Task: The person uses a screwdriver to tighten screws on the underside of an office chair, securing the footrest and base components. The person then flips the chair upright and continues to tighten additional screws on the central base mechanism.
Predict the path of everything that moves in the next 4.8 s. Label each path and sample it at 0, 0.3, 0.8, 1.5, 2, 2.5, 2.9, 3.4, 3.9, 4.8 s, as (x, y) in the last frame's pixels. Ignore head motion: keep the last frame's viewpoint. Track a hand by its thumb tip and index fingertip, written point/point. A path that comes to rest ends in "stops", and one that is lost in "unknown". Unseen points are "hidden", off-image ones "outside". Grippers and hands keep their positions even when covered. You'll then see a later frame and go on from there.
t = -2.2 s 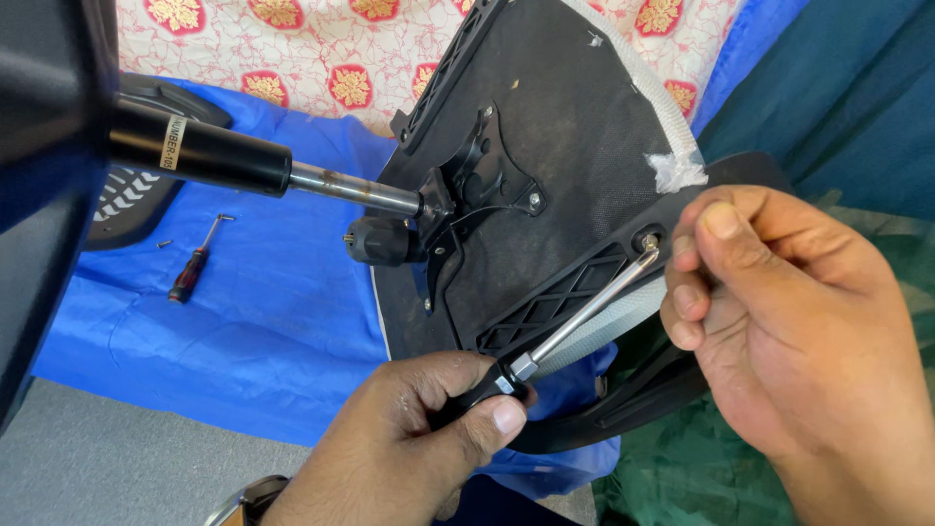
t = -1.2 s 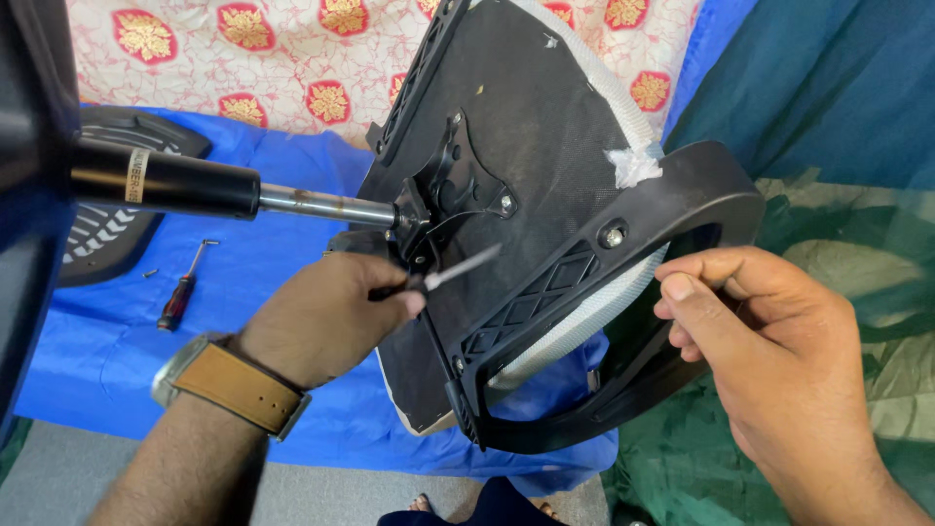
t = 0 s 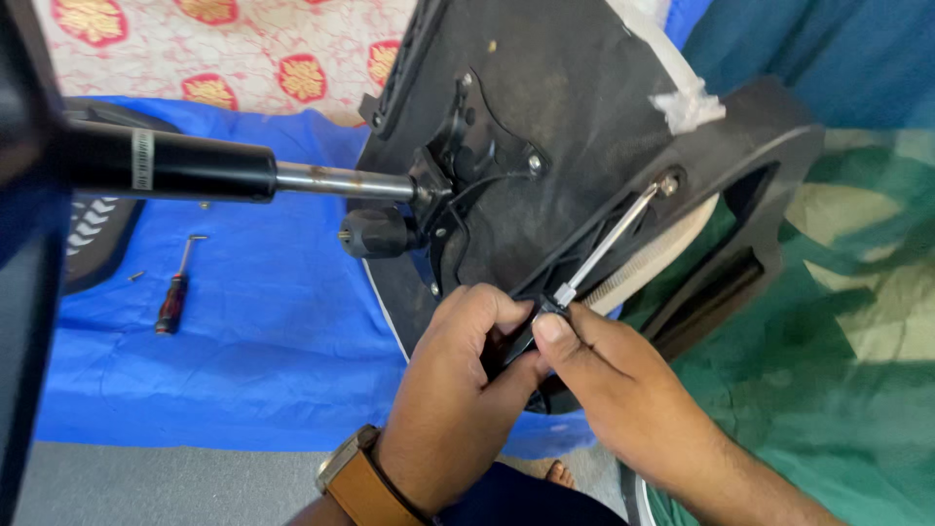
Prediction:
black-handled screwdriver: (564, 297) (615, 328) (623, 448) outside (443, 496) (448, 434) (627, 406) (728, 364) (616, 331) hidden
black office chair with wheeled base: (424, 190) (424, 190) (424, 190) (424, 190) (424, 190) (416, 198) (413, 211) (429, 266) (376, 236) (399, 142)
left hand: (549, 355)/(524, 323) (549, 421)/(561, 356) (512, 522)/(509, 459) outside outside (75, 432)/(120, 426) (123, 382)/(149, 334) outside/(346, 472) (260, 182)/(245, 176) (210, 23)/(209, 24)
right hand: (551, 324)/(533, 356) (610, 345)/(566, 351) (619, 469)/(595, 479) outside (420, 519)/outside (427, 446)/(428, 460) (598, 402)/(590, 421) (698, 357)/(693, 373) (567, 329)/(603, 306) (504, 281)/(518, 256)

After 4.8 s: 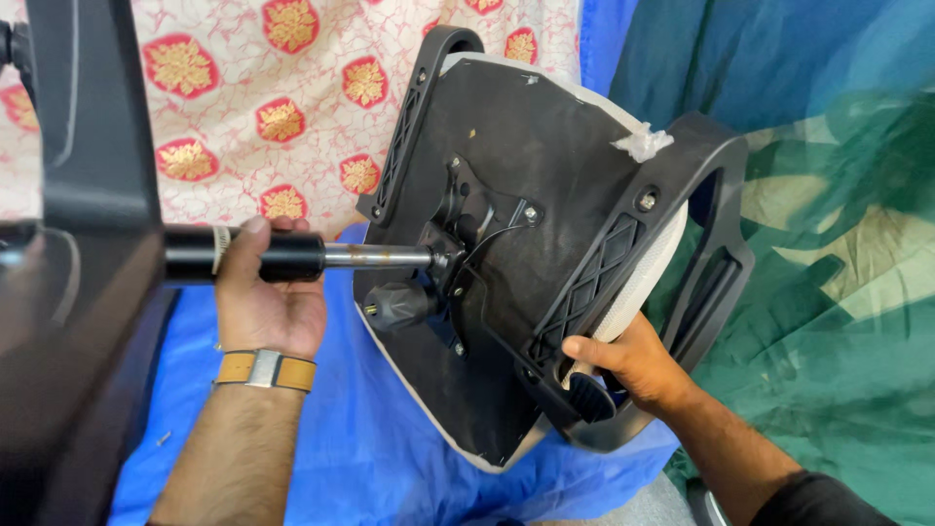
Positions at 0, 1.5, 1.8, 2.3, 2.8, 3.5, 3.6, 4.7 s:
black-handled screwdriver: hidden hidden hidden hidden (639, 217) (544, 196) (537, 173) (521, 164)
black office chair with wheeled base: (441, 259) (406, 181) (404, 188) (406, 201) (386, 207) stops
left hand: (258, 222)/(256, 223) outside outside/(348, 7) (391, 28)/(363, 27) (392, 159)/(332, 104) (518, 261)/(512, 248) (517, 260)/(513, 250) (499, 253)/(507, 250)
right hand: (569, 343)/(567, 315) (554, 198)/(536, 210) (547, 203)/(528, 231) (551, 201)/(531, 231) (640, 243)/(636, 218) (560, 185)/(574, 165) (544, 151)/(557, 126) (514, 134)/(515, 114)

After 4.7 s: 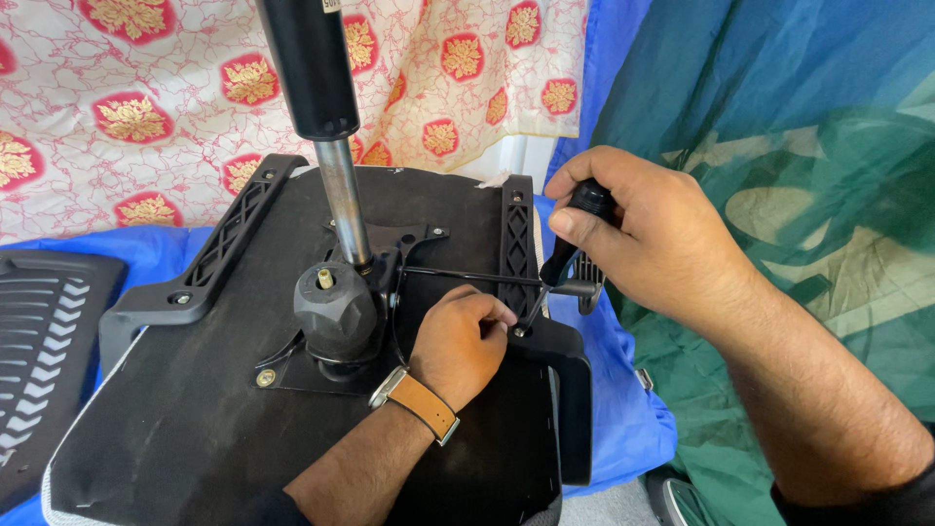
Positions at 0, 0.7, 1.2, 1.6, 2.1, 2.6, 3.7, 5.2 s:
left hand: (500, 326)/(510, 325) (522, 334)/(510, 327) (525, 330)/(511, 321) (528, 334)/(515, 329) (520, 335)/(514, 331) (519, 332)/(511, 330) (515, 338)/(505, 332) (506, 329)/(505, 330)
right hand: (556, 223)/(560, 193) (538, 208)/(548, 191) (556, 189)/(535, 191) (561, 167)/(538, 174) (566, 167)/(551, 181) (562, 179)/(547, 187) (581, 188)/(560, 203) (583, 176)/(576, 179)

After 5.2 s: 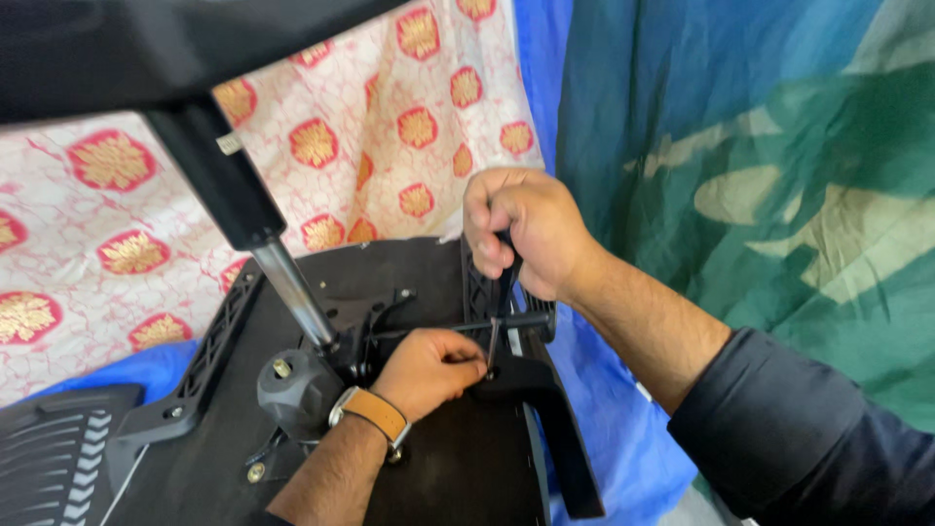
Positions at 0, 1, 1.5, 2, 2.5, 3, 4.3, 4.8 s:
black-handled screwdriver: (501, 300) (497, 309) (494, 299) (473, 294) (487, 297) (482, 288) stops
right hand: (492, 220)/(486, 224) (497, 218)/(481, 230) (473, 214)/(457, 226) (445, 248)/(447, 252) (469, 220)/(453, 227) (464, 229)/(452, 236) (459, 223)/(461, 241) (464, 209)/(451, 223)

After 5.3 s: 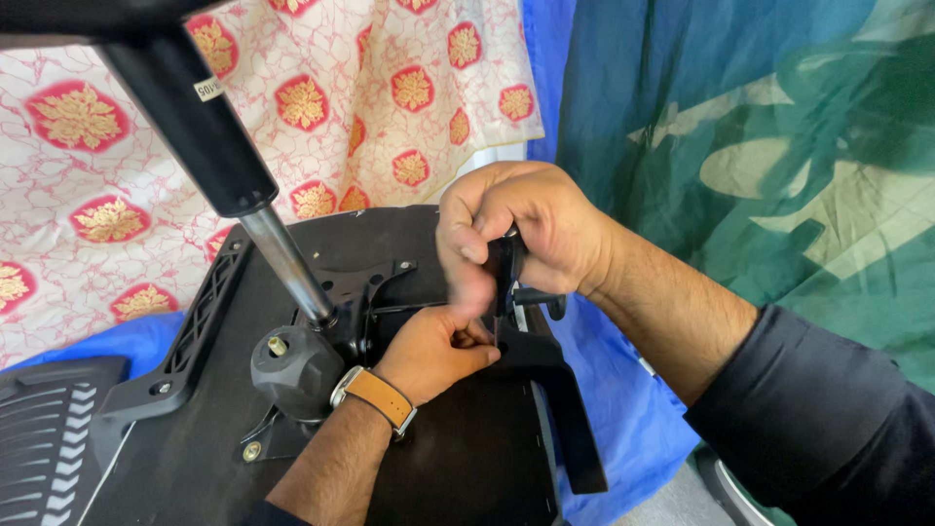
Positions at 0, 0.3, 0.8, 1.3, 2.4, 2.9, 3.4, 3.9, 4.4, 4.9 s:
black-handled screwdriver: (501, 289) (508, 300) (508, 299) (506, 293) (502, 283) (497, 283) (516, 277) (494, 283) (508, 290) (519, 283)
right hand: (490, 224)/(496, 244) (497, 219)/(494, 238) (501, 196)/(484, 211) (484, 239)/(495, 247) (484, 206)/(472, 211) (465, 209)/(475, 216) (518, 180)/(503, 182) (463, 230)/(476, 237) (496, 211)/(491, 219) (513, 200)/(509, 208)

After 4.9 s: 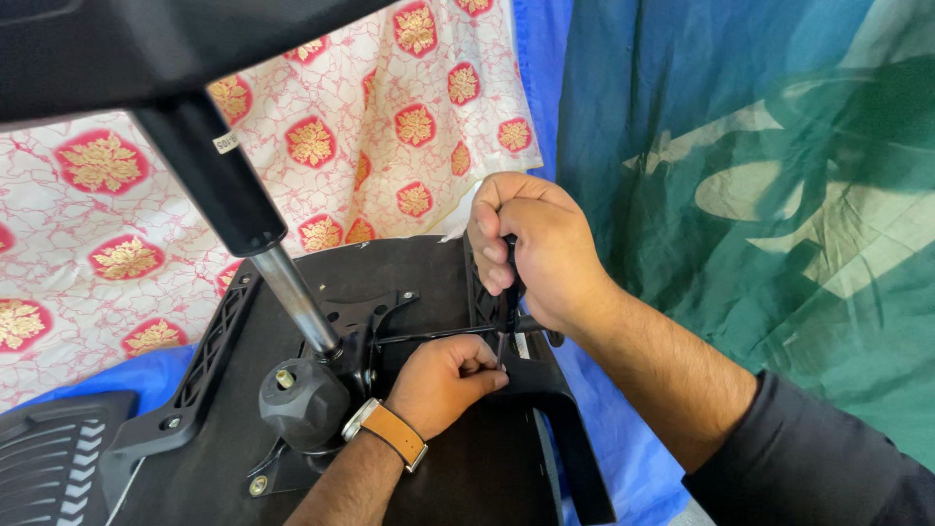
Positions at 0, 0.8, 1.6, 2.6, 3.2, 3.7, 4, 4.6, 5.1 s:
black-handled screwdriver: (507, 304) (494, 310) (511, 303) (521, 357) (523, 360) (522, 359) (527, 346) (525, 309) (522, 309)
left hand: (502, 382)/(487, 379) (504, 388)/(487, 386) (498, 386)/(486, 380) (500, 382)/(480, 379) (511, 393)/(489, 387) (510, 380)/(484, 382) (496, 376)/(467, 381) (479, 370)/(460, 374) (479, 373)/(460, 377)
right hand: (496, 225)/(492, 233) (464, 243)/(472, 247) (509, 220)/(500, 228) (507, 283)/(499, 291) (491, 250)/(488, 272) (492, 248)/(489, 271) (510, 240)/(507, 253) (541, 213)/(542, 234) (554, 217)/(554, 240)

